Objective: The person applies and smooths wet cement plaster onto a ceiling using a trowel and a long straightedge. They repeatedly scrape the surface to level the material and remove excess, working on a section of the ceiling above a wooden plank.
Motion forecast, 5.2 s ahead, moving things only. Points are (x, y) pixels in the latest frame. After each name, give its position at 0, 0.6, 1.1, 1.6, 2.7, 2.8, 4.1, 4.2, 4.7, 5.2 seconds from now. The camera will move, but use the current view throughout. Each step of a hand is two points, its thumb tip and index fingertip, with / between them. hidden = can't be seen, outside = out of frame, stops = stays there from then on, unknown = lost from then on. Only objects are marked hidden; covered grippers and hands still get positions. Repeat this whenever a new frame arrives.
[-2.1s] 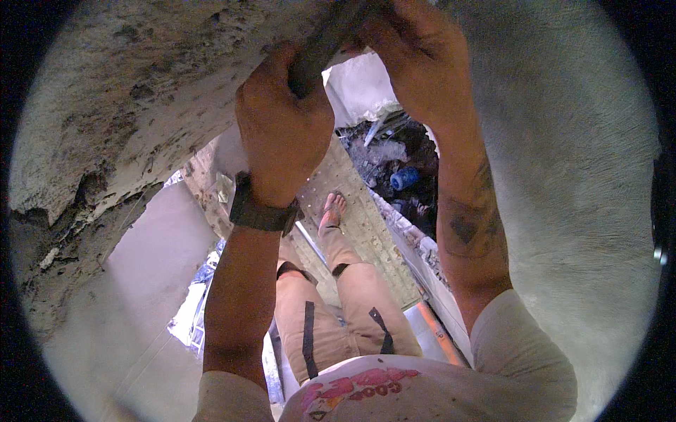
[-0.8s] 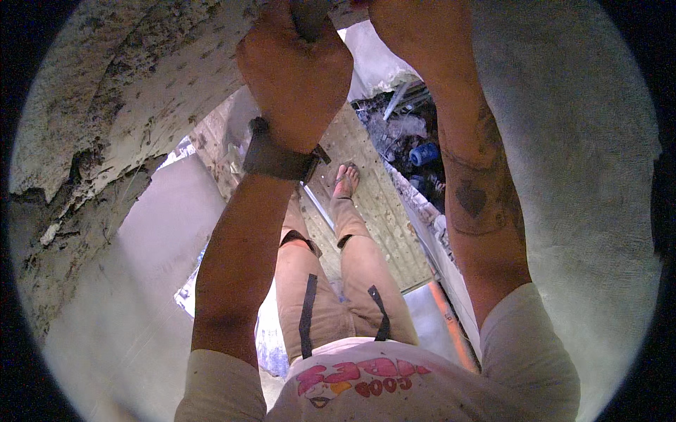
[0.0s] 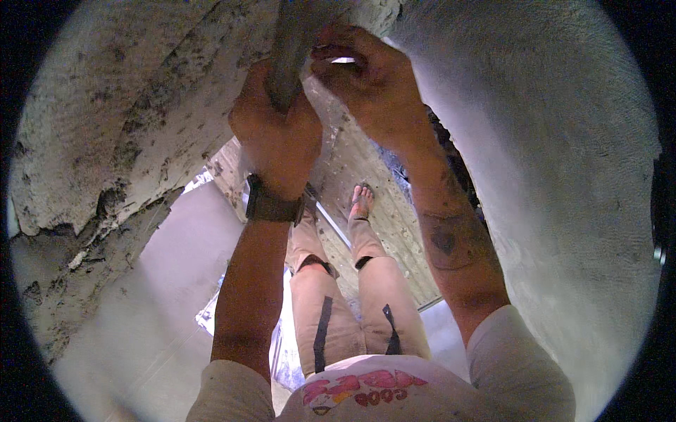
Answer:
L-shaped metal square: (288, 61) (268, 44) (263, 48) (256, 53) (250, 57) (248, 54) (235, 63) (234, 64) (226, 62) (255, 42)
left hand: (290, 78)/(286, 63) (289, 60)/(285, 51) (293, 59)/(290, 50) (294, 67)/(282, 58) (287, 52)/(297, 59) (286, 52)/(297, 59) (281, 60)/(289, 58) (281, 62)/(288, 60) (290, 74)/(280, 64) (282, 71)/(283, 60)
right hand: (322, 65)/(319, 41) (301, 59)/(309, 44) (301, 63)/(306, 42) (326, 65)/(303, 45) (320, 48)/(331, 23) (319, 48)/(330, 24) (332, 57)/(330, 31) (334, 57)/(330, 28) (304, 76)/(300, 40) (339, 90)/(321, 40)

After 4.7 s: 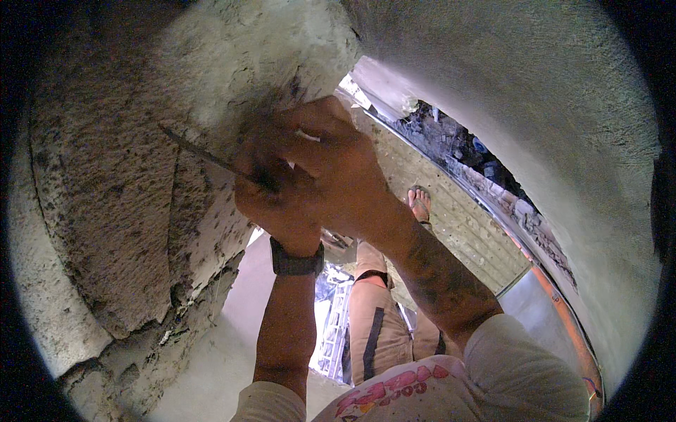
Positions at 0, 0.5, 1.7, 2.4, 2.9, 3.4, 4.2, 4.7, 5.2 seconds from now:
L-shaped metal square: (224, 165) (236, 143) (188, 168) (217, 162) (193, 152) (207, 168) (344, 265) (267, 315) (223, 340)
left hand: (282, 151)/(270, 144) (270, 159)/(267, 145) (233, 148)/(244, 136) (252, 134)/(249, 134) (248, 143)/(264, 148) (269, 145)/(270, 147) (330, 279)/(311, 255) (260, 355)/(252, 346) (239, 357)/(239, 352)
right hand: (284, 165)/(262, 141) (324, 156)/(283, 126) (282, 117)/(278, 131) (278, 127)/(276, 138) (305, 121)/(288, 124) (298, 128)/(279, 125) (331, 302)/(326, 275) (272, 287)/(281, 282) (223, 322)/(223, 312)

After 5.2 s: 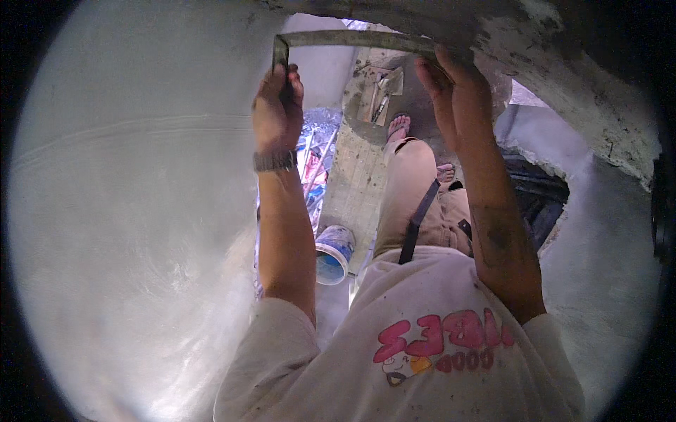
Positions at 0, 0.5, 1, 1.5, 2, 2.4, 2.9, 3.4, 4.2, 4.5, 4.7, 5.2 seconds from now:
L-shaped metal square: (340, 39) (313, 16) (319, 21) (321, 21) (321, 23) (319, 22) (319, 19) (326, 23) (332, 24) (321, 25) stops
left hand: (283, 72)/(289, 67) (252, 41)/(261, 34) (257, 43)/(264, 35) (253, 46)/(262, 36) (250, 46)/(262, 37) (251, 45)/(260, 36) (252, 44)/(261, 36) (255, 46)/(261, 34) (273, 43)/(269, 35) stops
right hand: (442, 52)/(436, 46) (397, 26)/(392, 23) (390, 46)/(391, 39) (400, 38)/(396, 43) (393, 46)/(396, 50) (399, 45)/(398, 48) (399, 43)/(398, 42) (408, 54)/(409, 54) (545, 193)/(540, 191) (588, 183)/(583, 176) (605, 164)/(601, 158) (603, 146)/(598, 150)

